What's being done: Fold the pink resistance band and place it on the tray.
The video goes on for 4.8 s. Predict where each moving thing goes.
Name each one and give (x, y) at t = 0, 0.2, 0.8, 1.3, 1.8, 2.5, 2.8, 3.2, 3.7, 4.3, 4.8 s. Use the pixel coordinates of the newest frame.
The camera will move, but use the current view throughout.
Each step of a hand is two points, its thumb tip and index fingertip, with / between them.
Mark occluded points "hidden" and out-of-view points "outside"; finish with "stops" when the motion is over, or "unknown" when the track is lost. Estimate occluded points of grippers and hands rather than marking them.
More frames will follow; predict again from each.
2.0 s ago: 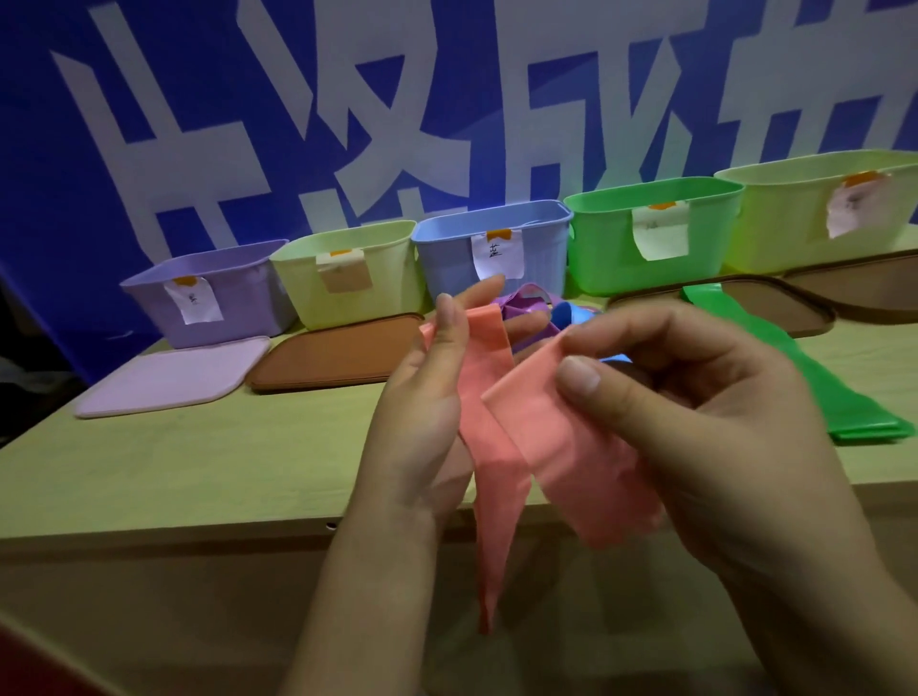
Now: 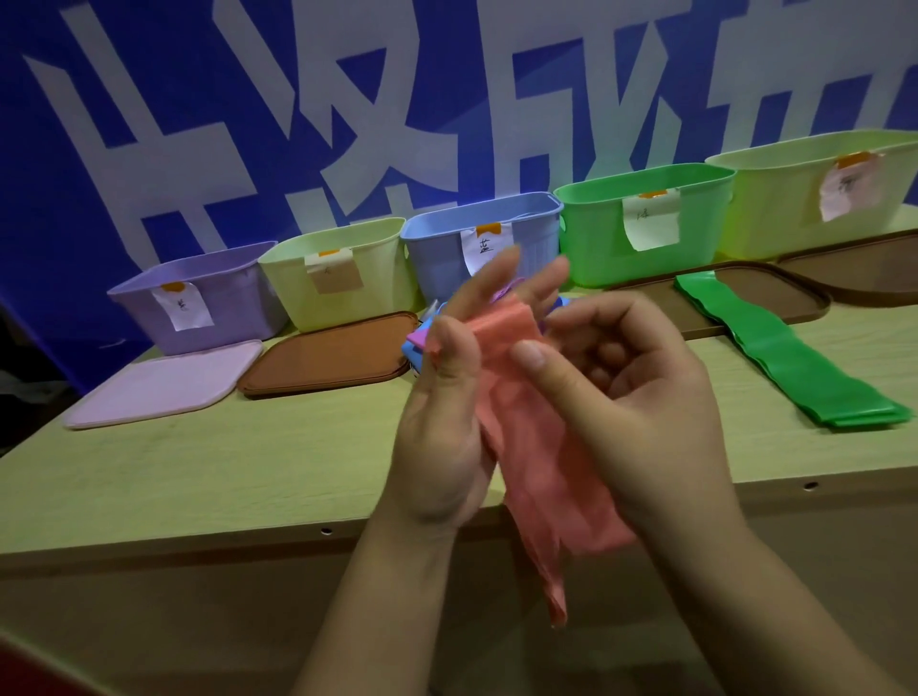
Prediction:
pink resistance bands: (534, 438) (483, 404) (438, 367) (435, 349) (444, 336) (437, 399) (438, 435) (494, 408) (885, 280) outside outside
right hand: (514, 355)/(550, 331) (484, 418)/(517, 404) (480, 480)/(472, 477) (495, 478)/(531, 498) (476, 475)/(520, 433) (458, 482)/(436, 482) (454, 545)/(437, 550) (504, 513)/(495, 504) (873, 400)/(847, 408) outside outside

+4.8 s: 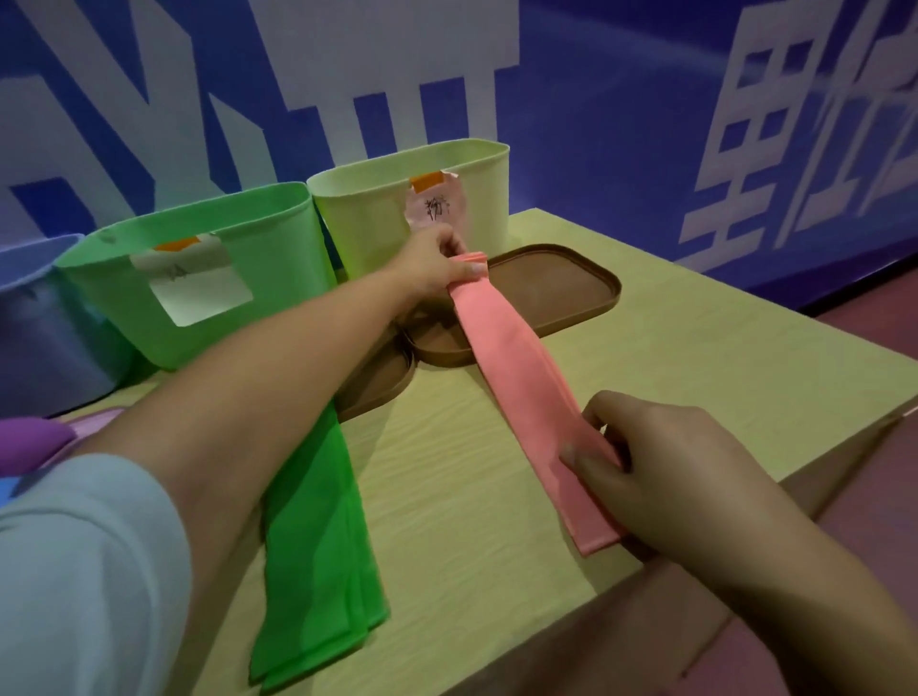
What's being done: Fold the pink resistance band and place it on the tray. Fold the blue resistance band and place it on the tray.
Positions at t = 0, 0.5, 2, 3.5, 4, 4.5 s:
left hand: (486, 268)/(466, 258) (477, 281)/(466, 270) outside unknown
right hand: (557, 431)/(570, 433) (546, 414)/(572, 350) outside unknown

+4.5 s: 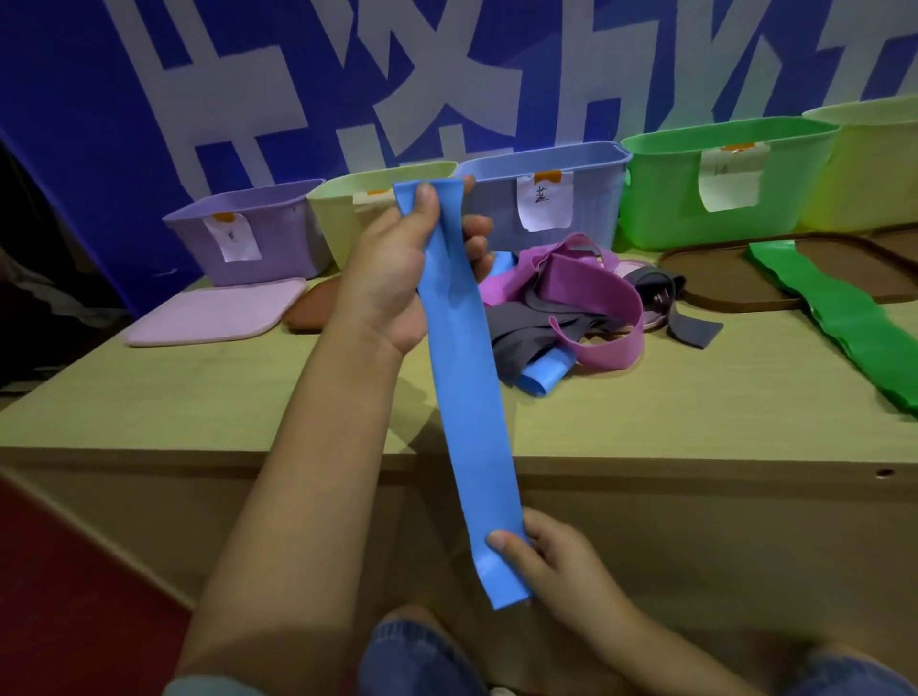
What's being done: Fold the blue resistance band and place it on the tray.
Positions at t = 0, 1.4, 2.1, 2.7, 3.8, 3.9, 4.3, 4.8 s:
blue resistance band: (469, 387) (433, 400) (446, 361) (449, 362) (511, 409) (509, 417) (541, 436) (581, 390)
blue resistance band: (501, 264) (486, 257) (477, 77) (523, 340) (592, 381) (569, 414) (583, 432) (585, 394)
left hand: (427, 187)/(471, 185) (394, 267)/(427, 272) (400, 200)/(430, 194) (415, 154)/(486, 159) (501, 269)/(534, 263) (512, 273)/(550, 260) (522, 277)/(592, 241) (567, 262)/(623, 237)
right hand: (490, 535)/(483, 537) (510, 207)/(505, 204) outside (566, 199)/(526, 197) (610, 266)/(619, 242) (573, 291)/(581, 279) (576, 289)/(580, 292) (583, 290)/(597, 297)

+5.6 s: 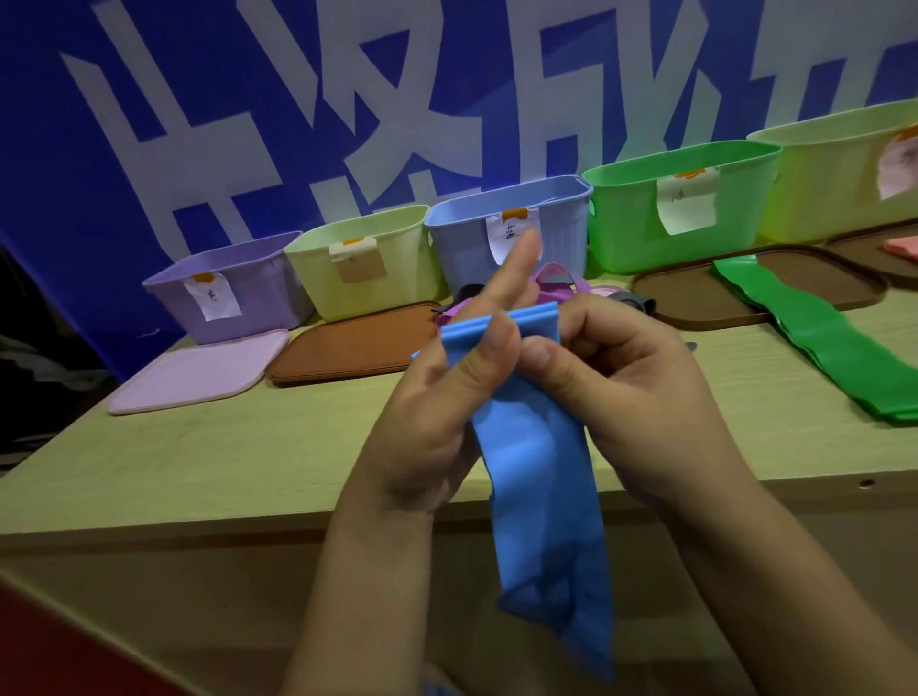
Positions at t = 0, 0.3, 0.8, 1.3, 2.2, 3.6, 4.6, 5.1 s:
blue resistance band: (542, 481) (517, 447) (484, 413) (435, 434) (412, 431) (390, 469) (450, 489) (487, 499)
blue resistance band: (545, 481) (520, 447) (484, 413) (435, 434) (412, 431) (390, 469) (450, 489) (487, 499)
blue resistance band: (429, 356) (429, 356) (429, 356) (429, 356) (429, 356) (492, 372) (495, 401) (546, 416)
left hand: (525, 307)/(540, 245) (463, 248)/(545, 222) (479, 243)/(530, 211) (398, 256)/(439, 235) (359, 258)/(405, 236) (359, 337)/(386, 310) (451, 351)/(445, 335) (483, 330)/(502, 324)
right hand: (512, 361)/(530, 370) (476, 387)/(479, 403) (475, 422)/(456, 421) (453, 543)/(433, 542) (455, 591)/(457, 595) (513, 346)/(511, 335) (523, 394)/(543, 385) (517, 381)/(528, 368)

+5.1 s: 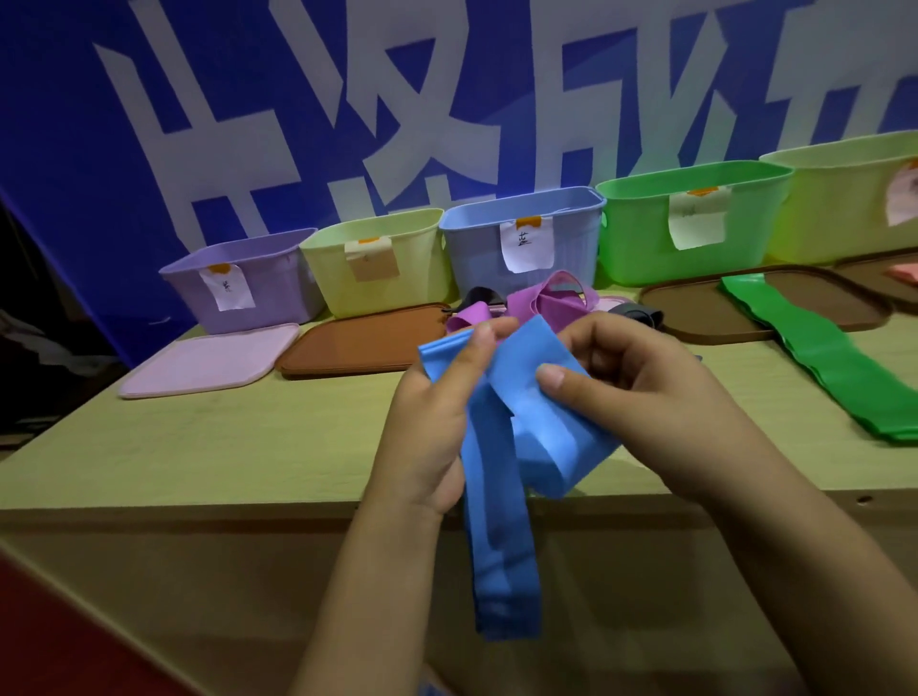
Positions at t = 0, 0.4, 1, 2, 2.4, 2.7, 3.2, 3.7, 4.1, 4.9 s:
blue resistance band: (495, 495) (529, 521) (532, 533) hidden hidden hidden hidden hidden hidden hidden
blue resistance band: (495, 495) (535, 523) hidden hidden hidden hidden hidden hidden hidden hidden
blue resistance band: (556, 416) (617, 402) (565, 489) (549, 445) (551, 448) (549, 445) (517, 411) (454, 438) (483, 448) (675, 393)
left hand: (499, 332)/(515, 327) (566, 383)/(592, 398) (465, 325)/(566, 336) (499, 323)/(592, 327) (547, 335)/(578, 325) (517, 320)/(580, 311) (476, 220)/(541, 228) (389, 200)/(440, 201) (443, 236)/(492, 246) (603, 203)/(668, 223)
right hand: (530, 381)/(540, 370) (585, 233)/(588, 227) (549, 370)/(551, 388) (521, 372)/(579, 337) (536, 379)/(580, 340) (529, 366)/(577, 338) (482, 423)/(474, 435) (460, 540)/(454, 549) (467, 550)/(472, 556) (610, 300)/(618, 292)

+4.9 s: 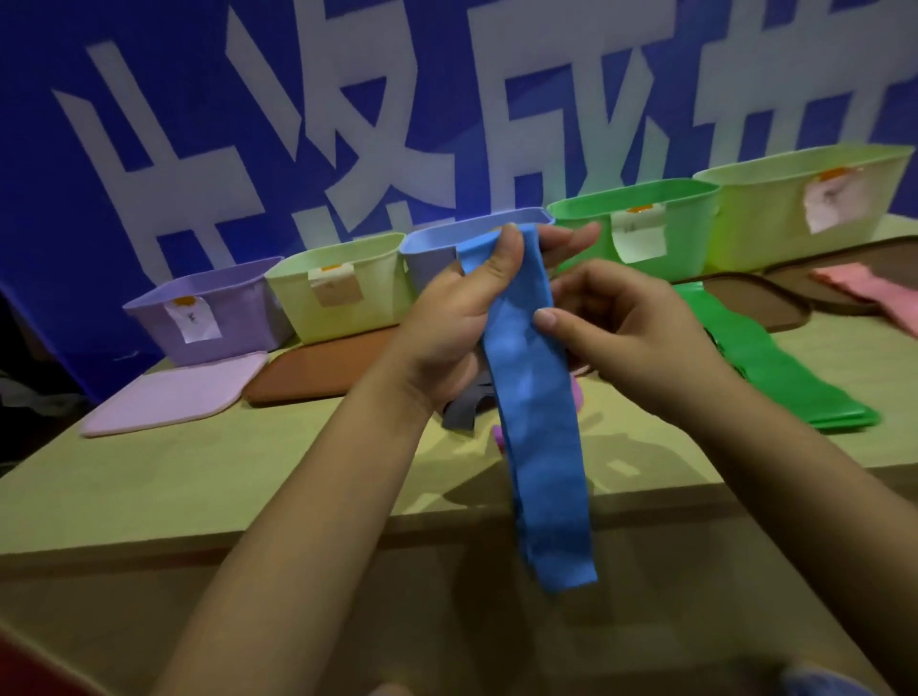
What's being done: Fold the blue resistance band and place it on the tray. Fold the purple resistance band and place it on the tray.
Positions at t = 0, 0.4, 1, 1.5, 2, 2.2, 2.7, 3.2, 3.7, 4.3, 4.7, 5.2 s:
blue resistance band: hidden (625, 412) (627, 402) (587, 431) (589, 432) (591, 439) stops
blue resistance band: (536, 402) (642, 352) (651, 355) (603, 378) (598, 385) (602, 390) (591, 393) stops
purple resistance band: (451, 334) (451, 334) (451, 334) (451, 334) (451, 334) (451, 334) (458, 314) (431, 270) (359, 204) (389, 374) (379, 375) (341, 453)
purple resistance band: (530, 365) (530, 365) (519, 367) (384, 398) (374, 419) (376, 419) (364, 384) (384, 405) stops
dark gray resistance bands: (466, 406) (466, 406) (562, 328) (464, 361) (465, 373) (464, 373) (482, 372) (470, 389) stops
left hand: (518, 233)/(575, 248) (596, 295)/(587, 284) (553, 318)/(563, 301) (440, 341)/(454, 323) (444, 346)/(454, 327) (448, 346)/(458, 324) (485, 408)/(493, 368) (450, 331)/(459, 355) (357, 229)/(386, 239) (454, 324)/(426, 266) (398, 237)/(431, 268) (333, 244)/(377, 261)
right hand: (531, 318)/(536, 311) (637, 251)/(646, 248) (641, 259)/(651, 255) (573, 300)/(582, 295) (567, 314)/(578, 311) (566, 320)/(575, 316) (495, 329)/(491, 286) (435, 249)/(442, 238) (380, 179)/(382, 154) (452, 250)/(428, 281) (394, 270)/(381, 273) (380, 506)/(373, 518)

